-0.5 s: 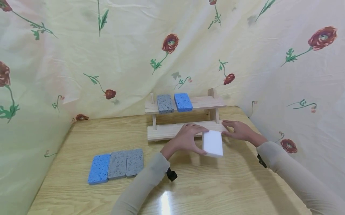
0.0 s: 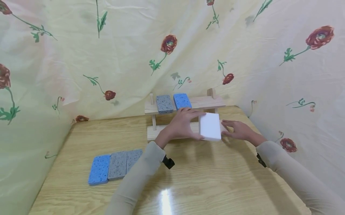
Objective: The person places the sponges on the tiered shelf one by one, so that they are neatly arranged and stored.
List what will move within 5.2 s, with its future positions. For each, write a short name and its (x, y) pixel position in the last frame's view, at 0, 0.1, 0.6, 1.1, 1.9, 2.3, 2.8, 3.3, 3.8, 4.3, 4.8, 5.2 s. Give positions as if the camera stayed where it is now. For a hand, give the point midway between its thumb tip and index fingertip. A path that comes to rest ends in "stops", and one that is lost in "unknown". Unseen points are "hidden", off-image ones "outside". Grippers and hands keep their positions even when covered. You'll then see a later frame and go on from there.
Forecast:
white sponge: (210, 126) (210, 123) (209, 108) (208, 95) (206, 92) (204, 94) (204, 96) (204, 98) stops
left hand: (211, 126) (210, 123) (210, 108) (208, 96) (207, 92) (206, 95) (206, 97) stops

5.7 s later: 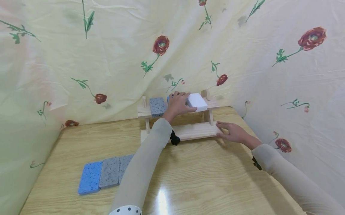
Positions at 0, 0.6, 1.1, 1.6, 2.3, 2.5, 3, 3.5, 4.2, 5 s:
left hand: (199, 100) (200, 99) (199, 99) (191, 106) (161, 125) (154, 131) (140, 145) (135, 160) (130, 167) (131, 166)

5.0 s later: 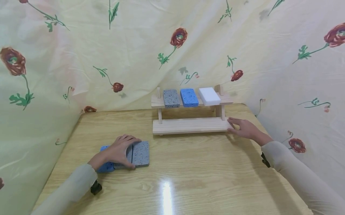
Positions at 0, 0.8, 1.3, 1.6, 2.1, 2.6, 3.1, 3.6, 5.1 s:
gray speckled sponge: (141, 153) (143, 152) (144, 150) (144, 149) (145, 145) (151, 138) (159, 135) (167, 132) (170, 125)
left hand: (144, 153) (146, 152) (147, 150) (147, 148) (149, 144) (154, 136) (163, 133) (170, 130) (174, 124)

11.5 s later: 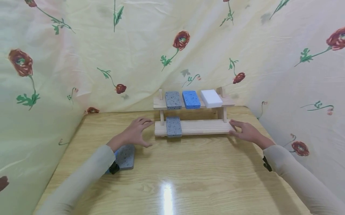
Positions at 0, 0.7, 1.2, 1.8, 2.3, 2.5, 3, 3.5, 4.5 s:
gray speckled sponge: (126, 158) (126, 158) (126, 158) (126, 158) (125, 157) (125, 157) (126, 156) (130, 153) (139, 147)
left hand: (159, 133) (146, 141) (138, 147) (134, 155) (133, 155) (133, 154) (134, 153) (137, 150) (144, 143)

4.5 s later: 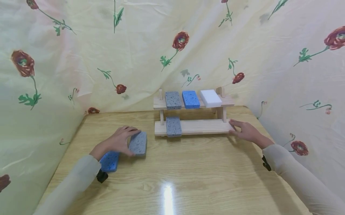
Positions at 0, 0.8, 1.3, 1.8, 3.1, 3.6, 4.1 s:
gray speckled sponge: (138, 144) (148, 139) (157, 136) (165, 134) (187, 130) (189, 127) (191, 125)
left hand: (144, 143) (154, 137) (162, 134) (171, 133) (193, 129) (196, 126) (197, 125)

